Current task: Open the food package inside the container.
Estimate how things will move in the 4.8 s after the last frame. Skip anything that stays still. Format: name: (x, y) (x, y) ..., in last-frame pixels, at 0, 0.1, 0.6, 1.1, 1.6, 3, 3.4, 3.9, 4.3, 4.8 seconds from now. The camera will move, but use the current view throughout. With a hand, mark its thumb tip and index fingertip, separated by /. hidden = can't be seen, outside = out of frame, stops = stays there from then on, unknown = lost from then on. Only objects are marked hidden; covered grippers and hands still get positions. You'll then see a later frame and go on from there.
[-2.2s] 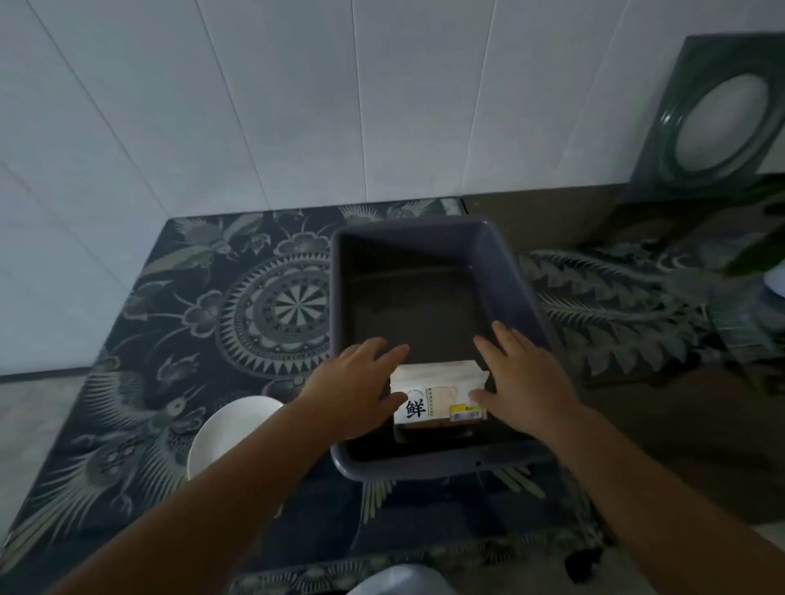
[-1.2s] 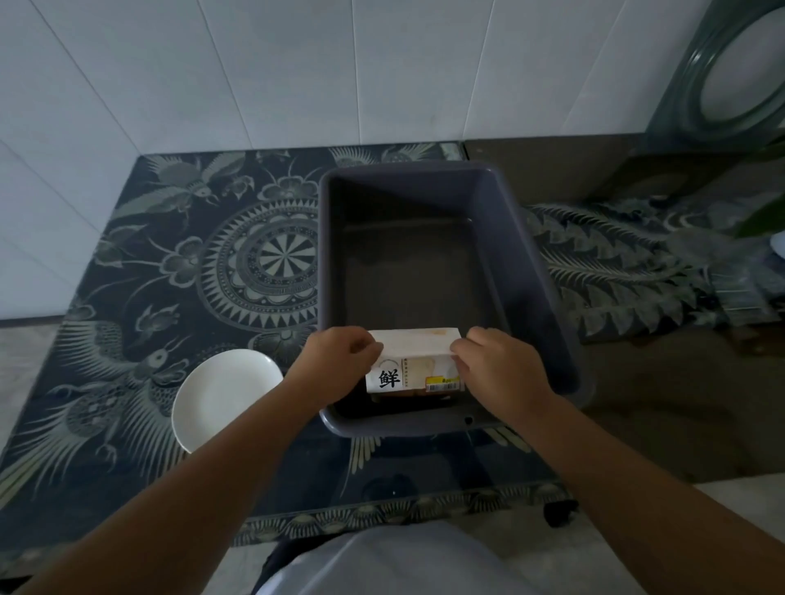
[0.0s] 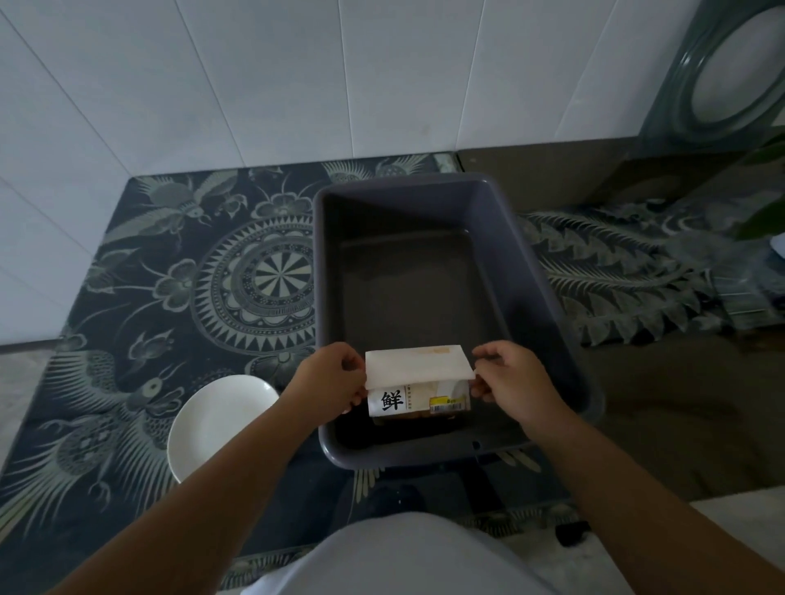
white paper bread bag: (418, 383) (418, 380) (413, 379) (413, 376) (408, 384) (414, 403) (411, 403) (413, 394) (411, 377) (407, 388)
left hand: (357, 374)/(362, 372) (349, 373)/(358, 366) (351, 372)/(355, 361) (369, 374)/(370, 346) (366, 385)/(368, 364) (372, 376)/(388, 361) (375, 381)/(383, 371) (378, 365)/(387, 375) (383, 338)/(390, 345) (384, 349)/(390, 351)
right hand: (479, 361)/(470, 350) (481, 364)/(471, 349) (477, 364)/(470, 350) (460, 369)/(451, 343) (459, 378)/(454, 361) (450, 372)/(439, 360) (444, 378)/(436, 364) (445, 356)/(451, 366) (443, 338)/(445, 347) (420, 348)/(417, 353)

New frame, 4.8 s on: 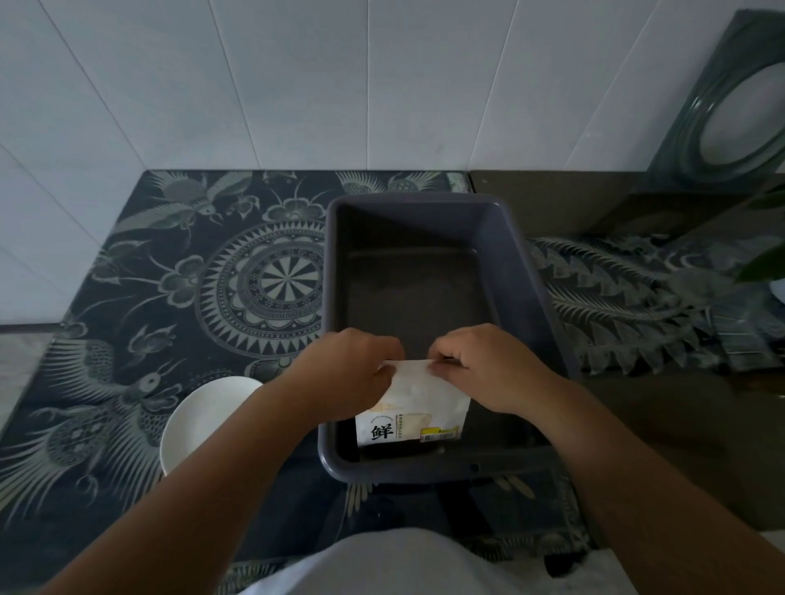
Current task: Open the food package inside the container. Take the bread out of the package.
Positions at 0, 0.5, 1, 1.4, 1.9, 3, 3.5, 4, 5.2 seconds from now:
white paper bread bag: (413, 406) (415, 410) (420, 417) (427, 407) (422, 366) (433, 370) (421, 382) (430, 384) (447, 390)
left hand: (393, 364)/(397, 366) (403, 376)/(417, 363) (396, 395)/(405, 387) (399, 413)/(407, 401) (391, 430)/(424, 416) (382, 435)/(399, 417) (385, 428)/(395, 415) (387, 439)/(404, 431) (419, 414)/(414, 356)
right hand: (427, 366)/(425, 370) (430, 369)/(422, 378) (440, 384)/(424, 389) (434, 367)/(431, 373) (449, 305)/(445, 312) (454, 395)/(433, 332) (418, 393)/(415, 376) (411, 429)/(402, 398) (400, 394)/(398, 382)

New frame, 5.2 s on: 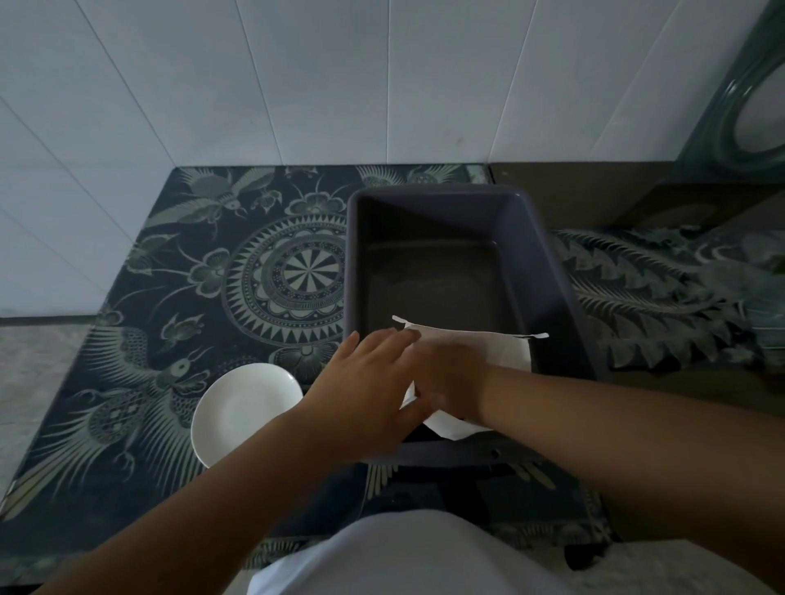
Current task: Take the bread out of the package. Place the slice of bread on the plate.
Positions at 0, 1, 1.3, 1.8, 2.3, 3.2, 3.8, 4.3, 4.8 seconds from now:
white paper bread bag: (466, 378) (463, 391) (468, 403) (448, 386) stops
stack of bread slices: hidden (440, 372) (467, 347) (515, 299) (472, 283) (14, 343) (15, 339) (146, 362) (169, 336)
left hand: (441, 396)/(435, 340) (440, 395)/(440, 316) (457, 399)/(454, 315) (463, 372)/(445, 280) (432, 326)/(417, 262) (217, 344)/(233, 308) (165, 357)/(188, 350) (211, 398)/(223, 380) (226, 387)/(233, 369)
right hand: (419, 381)/(418, 370) (421, 385)/(422, 352) (438, 381)/(438, 331) (454, 334)/(434, 275) (416, 312)/(388, 240) (265, 359)/(289, 300) (195, 369)/(233, 347) (238, 394)/(270, 381) (248, 379)/(268, 363)

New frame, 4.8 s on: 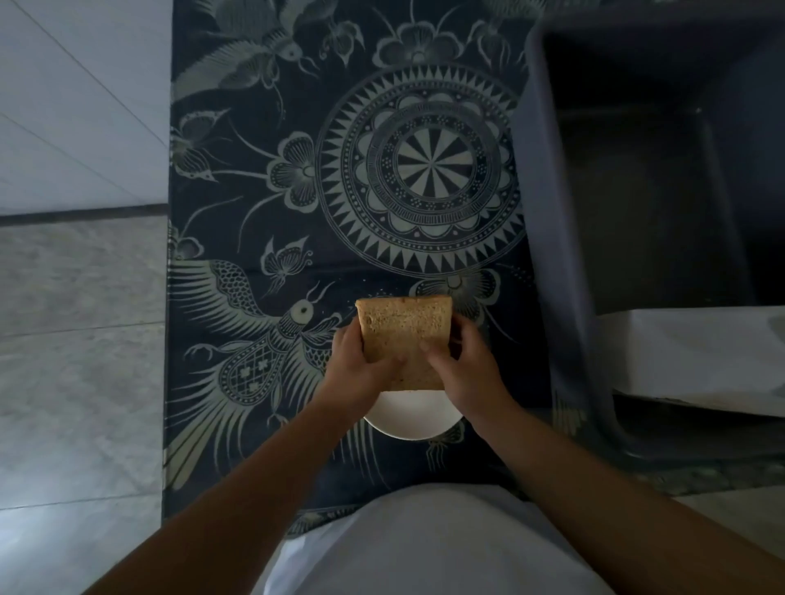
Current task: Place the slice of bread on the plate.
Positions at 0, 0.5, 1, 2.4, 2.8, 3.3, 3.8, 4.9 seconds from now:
stack of bread slices: (405, 343) (409, 340) (406, 340) (410, 354) (410, 362) (412, 367) (412, 382) (411, 393)
left hand: (406, 356)/(386, 320) (408, 346)/(393, 320) (399, 346)/(374, 319) (397, 372)/(383, 340) (397, 392)/(379, 353) (402, 400)/(379, 354) (402, 421)/(380, 380) (370, 409)/(384, 396)
right hand: (420, 339)/(435, 314) (401, 340)/(430, 311) (410, 346)/(437, 316) (417, 368)/(446, 327) (419, 389)/(442, 350) (415, 400)/(442, 355) (418, 421)/(442, 379) (462, 389)/(459, 363)

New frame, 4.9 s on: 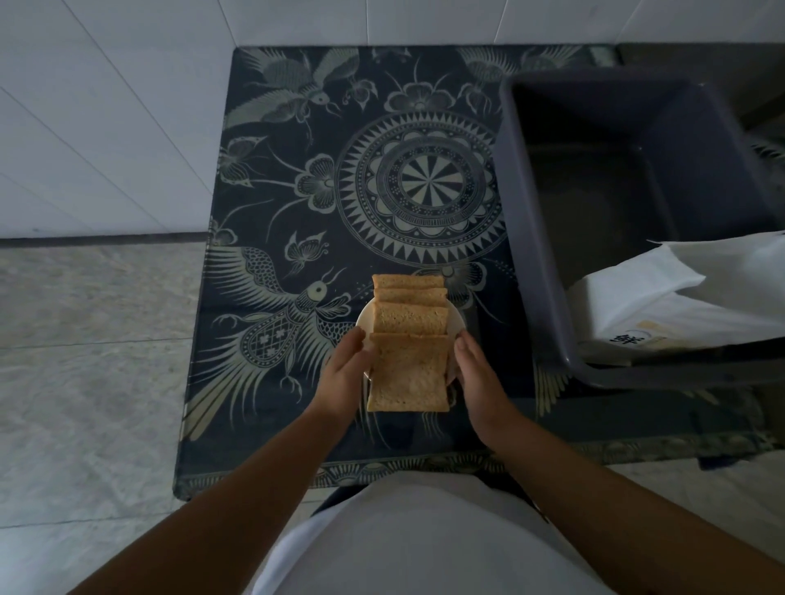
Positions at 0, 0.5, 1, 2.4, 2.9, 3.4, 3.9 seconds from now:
left hand: (376, 349)/(387, 344) (392, 341)/(399, 322) (396, 353)/(394, 322) (394, 365)/(389, 327) (377, 359)/(360, 337) (380, 356)/(383, 346) (380, 347)/(380, 342)
right hand: (453, 339)/(451, 328) (430, 334)/(424, 322) (426, 346)/(428, 328) (438, 333)/(442, 325) (458, 334)/(459, 326) (445, 346)/(449, 336) (444, 340)/(449, 331)

